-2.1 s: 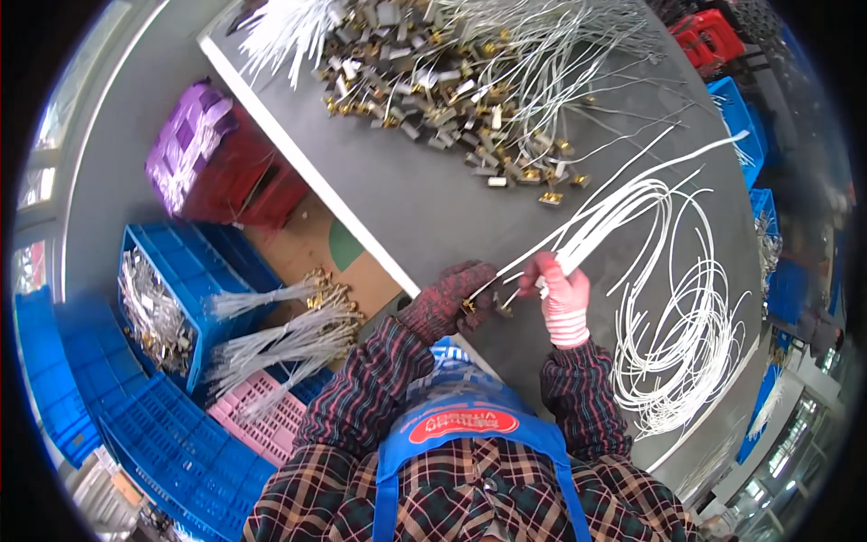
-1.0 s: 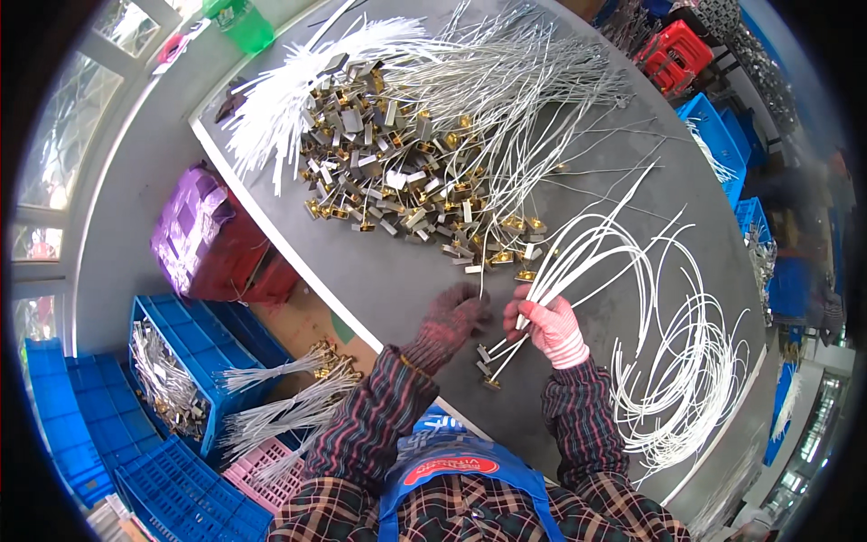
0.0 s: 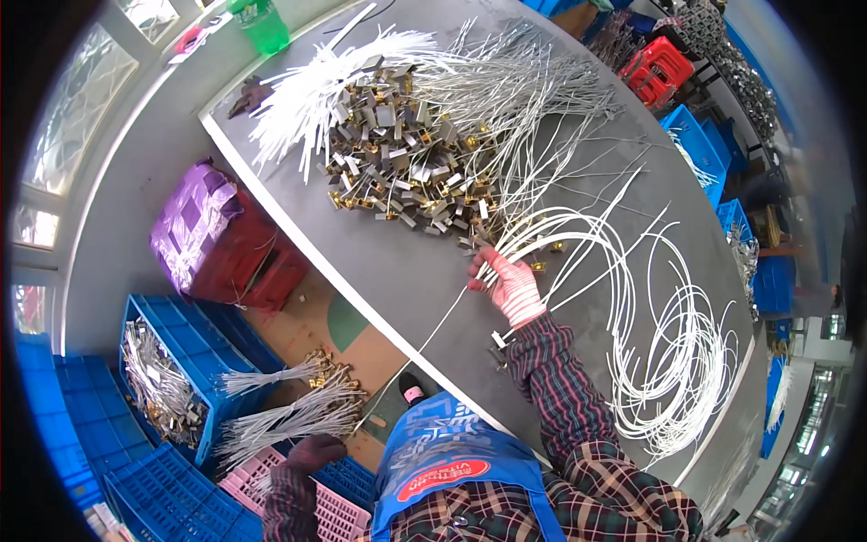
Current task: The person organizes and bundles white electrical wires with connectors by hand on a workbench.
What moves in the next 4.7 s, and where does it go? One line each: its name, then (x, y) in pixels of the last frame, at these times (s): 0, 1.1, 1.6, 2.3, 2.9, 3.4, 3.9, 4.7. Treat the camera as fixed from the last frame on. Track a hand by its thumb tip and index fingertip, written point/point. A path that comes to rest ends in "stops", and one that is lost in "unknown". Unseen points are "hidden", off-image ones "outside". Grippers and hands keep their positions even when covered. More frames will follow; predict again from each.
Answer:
bunch of white sleeving tubes: (566, 224) (619, 228) (590, 225) (576, 275) (632, 259) (609, 257) (593, 262) (711, 275)
wire with brass connector: (447, 314) (457, 319) (449, 338) (507, 337) (572, 304) (578, 280) (584, 265) (566, 271)
left hand: (344, 449)/(341, 450) (354, 440)/(356, 442) (358, 448)/(362, 451) (442, 399)/(447, 404) (472, 379)/(473, 384) (474, 329)/(482, 347) (475, 309)/(496, 326) (499, 331)/(496, 316)
right hand: (492, 252)/(485, 250) (549, 236)/(540, 234) (525, 255)/(517, 253) (496, 347)/(486, 344) (574, 299)/(557, 300) (544, 303)/(530, 306) (503, 324)/(501, 323) (689, 293)/(676, 283)

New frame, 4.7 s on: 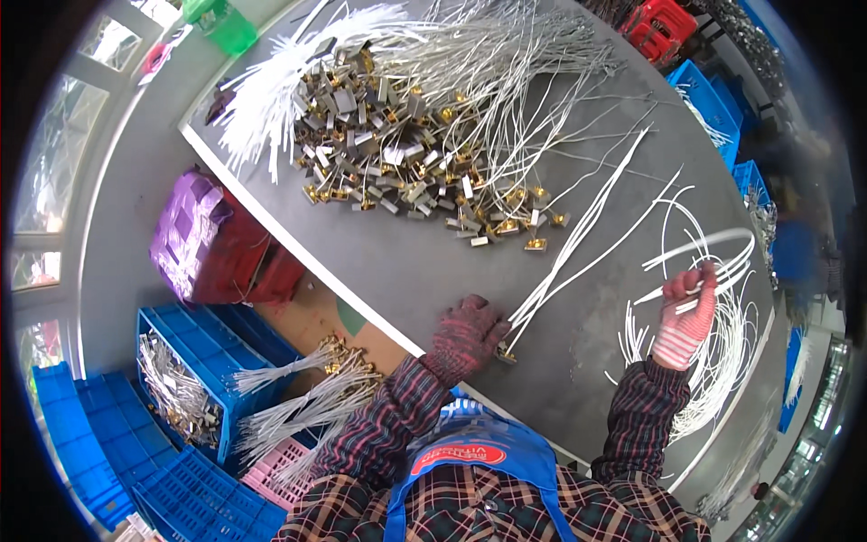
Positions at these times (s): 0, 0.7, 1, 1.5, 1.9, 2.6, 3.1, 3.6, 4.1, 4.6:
bunch of white sleeving tubes: (732, 255) (596, 211) (588, 199) (545, 213) (599, 190) (613, 185) (575, 214) (583, 235) (642, 218) (591, 195)
wire with brass connector: (569, 248) (559, 224) hidden hidden hidden hidden hidden hidden hidden hidden
wire with brass connector: hidden (488, 121) (484, 183) (442, 309) (434, 336) (447, 329) (456, 346) (520, 284) (570, 231) hidden
left hand: (496, 317)/(493, 301) (467, 188)/(464, 181) (439, 251)/(438, 242) (393, 377)/(392, 386) (352, 460)/(356, 466) (342, 458)/(346, 465) (363, 453)/(363, 461) (414, 369)/(418, 377) (496, 281)/(481, 257) (457, 242)/(449, 227)
right hand: (706, 274)/(692, 261) (524, 304)/(509, 305) (505, 269)/(491, 268) (466, 276)/(446, 274) (521, 220)/(507, 211) (553, 202)/(539, 198) (509, 275)/(495, 272) (499, 302)/(487, 300) (578, 280)/(567, 278) (518, 254)/(505, 251)

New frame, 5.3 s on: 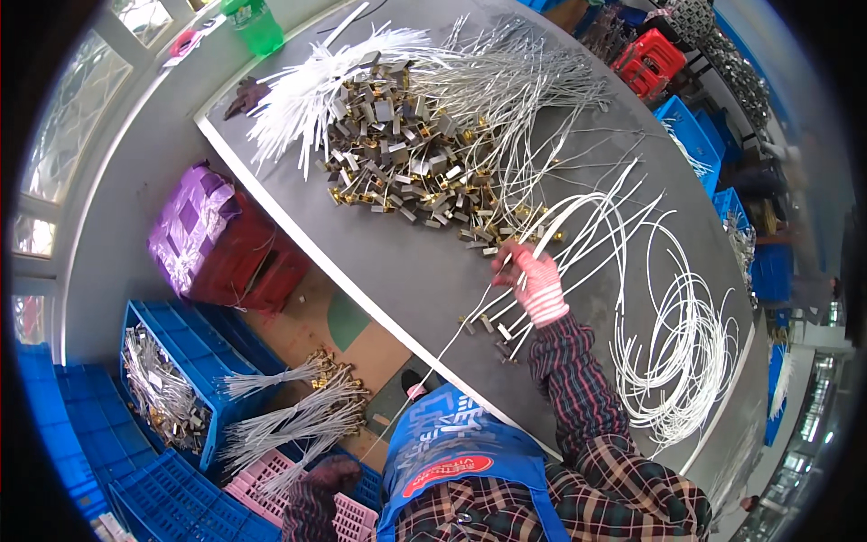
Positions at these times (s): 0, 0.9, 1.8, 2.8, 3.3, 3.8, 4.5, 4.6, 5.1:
bunch of white sleeving tubes: (585, 201) (601, 203) (601, 211) (623, 218) (631, 231) (566, 239) (576, 240) (573, 234) (571, 193)
wire with brass connector: (454, 336) (459, 350) (484, 335) (484, 342) (492, 344) (550, 260) (506, 187) (506, 187) (521, 197)
left hand: (356, 464)/(358, 474) (344, 472)/(346, 477) (367, 427)/(369, 433) (374, 447)/(377, 452) (381, 433)/(384, 440) (461, 323)/(466, 332) (494, 261)/(479, 238) (491, 245)/(476, 221) (491, 246)/(475, 228)
right hand: (522, 248)/(506, 245) (549, 233)/(537, 230) (555, 270)/(544, 268) (570, 263)/(558, 259) (584, 268)/(565, 262) (507, 316)/(496, 315) (539, 301)/(523, 315) (530, 297)/(517, 307) (516, 278)/(507, 275)

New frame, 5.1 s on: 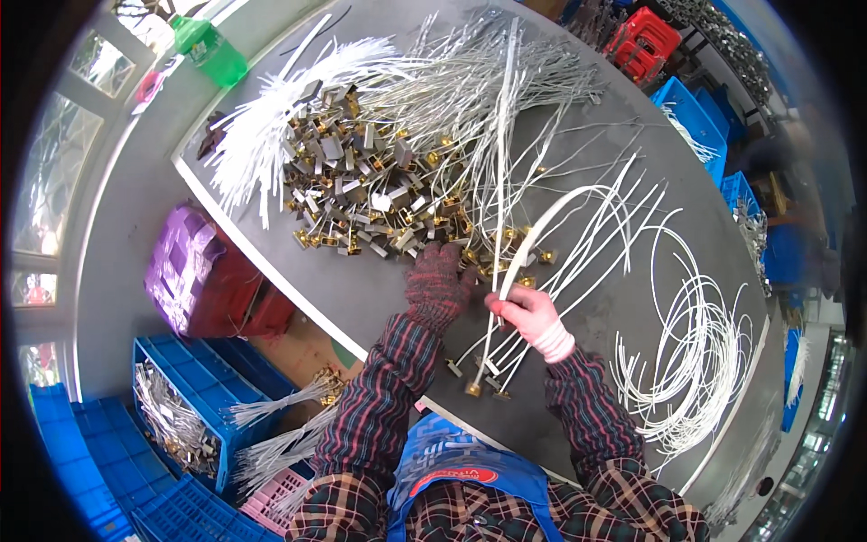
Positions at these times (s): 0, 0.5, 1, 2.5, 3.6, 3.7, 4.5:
bunch of white sleeving tubes: (558, 206) (594, 208) (522, 227) (595, 216) (583, 279) (582, 276) (541, 235)
wire with brass connector: (500, 217) (558, 278) hidden hidden hidden hidden hidden
wire with brass connector: hidden (454, 235) (446, 278) (440, 378) (560, 277) (561, 275) hidden
left hand: (472, 271)/(454, 251) (458, 307)/(454, 297) (441, 365)/(447, 375) (350, 485)/(353, 491) (493, 372)/(488, 352) (497, 369)/(490, 350) (452, 337)/(439, 329)
right hand: (499, 308)/(490, 304) (565, 296)/(561, 302) (456, 323)/(444, 321) (543, 257)/(533, 252) (510, 344)/(501, 348) (514, 342)/(505, 347) (475, 310)/(468, 309)

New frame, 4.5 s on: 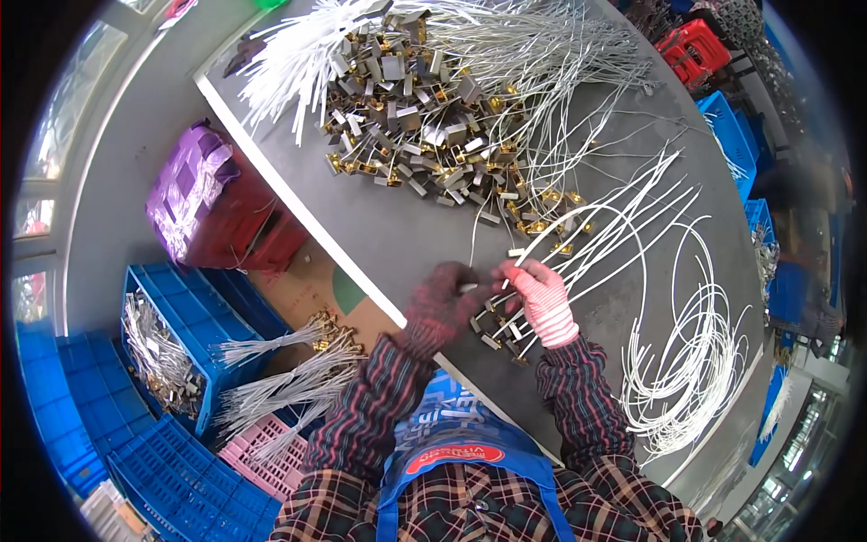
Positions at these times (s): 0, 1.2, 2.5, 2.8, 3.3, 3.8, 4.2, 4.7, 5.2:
bunch of white sleeving tubes: (589, 207) (506, 235) (598, 210) hidden hidden hidden hidden hidden hidden
wire with brass connector: (478, 217) (468, 268) (439, 367) (451, 371) (487, 366) (536, 322) (577, 298) (576, 263) (593, 246)
left hand: (483, 293)/(469, 283) (408, 385)/(404, 380) (340, 481)/(344, 488) (345, 486)/(348, 491) (349, 458)/(354, 462) (410, 408)/(410, 415) (450, 365)/(458, 357) (483, 320)/(487, 311) (503, 343)/(501, 314)
right hand: (512, 269)/(501, 267) (440, 322)/(428, 322) (531, 254)/(522, 244) (508, 302)/(500, 298) (492, 360)/(488, 357) (502, 350)/(497, 347) (496, 352)/(491, 352) (588, 341)/(587, 337) (621, 370)/(631, 367)

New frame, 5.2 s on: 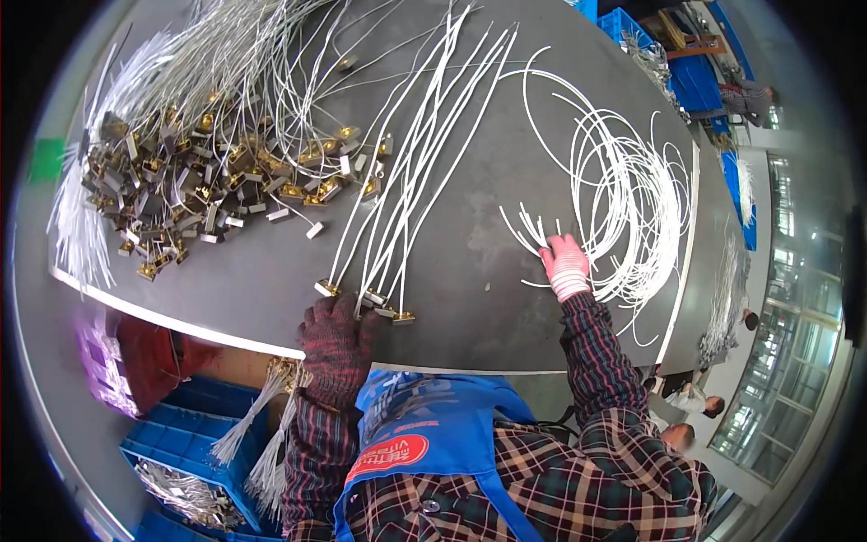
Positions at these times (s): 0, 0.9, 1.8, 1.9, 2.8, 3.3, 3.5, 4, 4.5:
second bunch of white sleeving tubes: (603, 251) (569, 212) (584, 214) (575, 215) (743, 141) (459, 139) (388, 133) (279, 213) (272, 265)
wire with brass connector: hidden hidden hidden hidden hidden (281, 159) (258, 194) (256, 264) (330, 360)
left hand: (369, 318)/(349, 294) (472, 268)/(469, 256) (440, 303)/(437, 278) (426, 287)/(430, 268) (320, 286)/(327, 268) (341, 226)/(324, 212) (326, 245)/(317, 241) (320, 354)/(320, 345) (367, 475)/(373, 477)
right hand: (542, 251)/(552, 242) (500, 282)/(496, 267) (506, 222)/(502, 215) (500, 228)/(493, 220) (837, 298)/(834, 287) (438, 211)/(428, 209) (383, 225)/(365, 223) (306, 301)/(303, 300) (301, 310)/(298, 308)

